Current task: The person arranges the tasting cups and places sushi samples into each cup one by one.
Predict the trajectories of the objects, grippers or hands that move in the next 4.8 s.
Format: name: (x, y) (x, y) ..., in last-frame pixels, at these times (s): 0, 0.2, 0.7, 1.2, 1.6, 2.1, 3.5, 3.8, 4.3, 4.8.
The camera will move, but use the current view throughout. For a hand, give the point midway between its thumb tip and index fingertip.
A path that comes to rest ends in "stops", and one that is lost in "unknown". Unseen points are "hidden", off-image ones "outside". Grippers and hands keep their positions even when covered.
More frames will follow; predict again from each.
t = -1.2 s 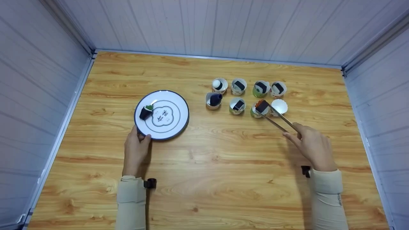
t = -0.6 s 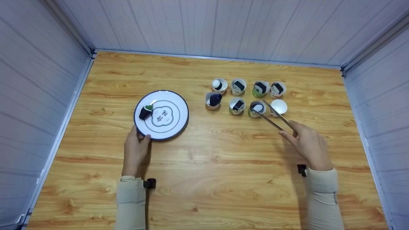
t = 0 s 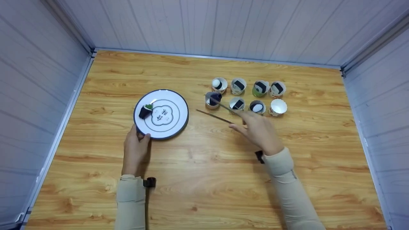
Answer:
metal tongs: (224, 114) (201, 117) (173, 118) (168, 119) (165, 118) (180, 115) (294, 122) (295, 121) (296, 123) (291, 121)
seaweed sushi with green topping: (146, 112) (146, 112) (146, 112) (146, 112) (146, 112) (160, 105) (279, 102) (280, 104) stops
right hand: (230, 118) (208, 118) (181, 121) (172, 121) (172, 122) (189, 118) (298, 131) (298, 132) (298, 132) (294, 131)

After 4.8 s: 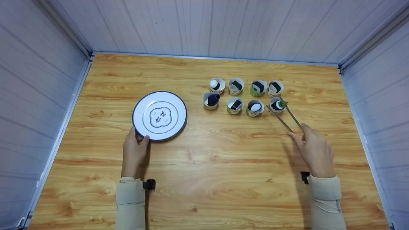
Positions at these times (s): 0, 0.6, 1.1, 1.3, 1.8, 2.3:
metal tongs: (289, 119) (258, 120) (225, 118) (211, 119) (186, 122) (182, 124)
right hand: (292, 129) (261, 125) (232, 124) (219, 124) (195, 125) (193, 128)

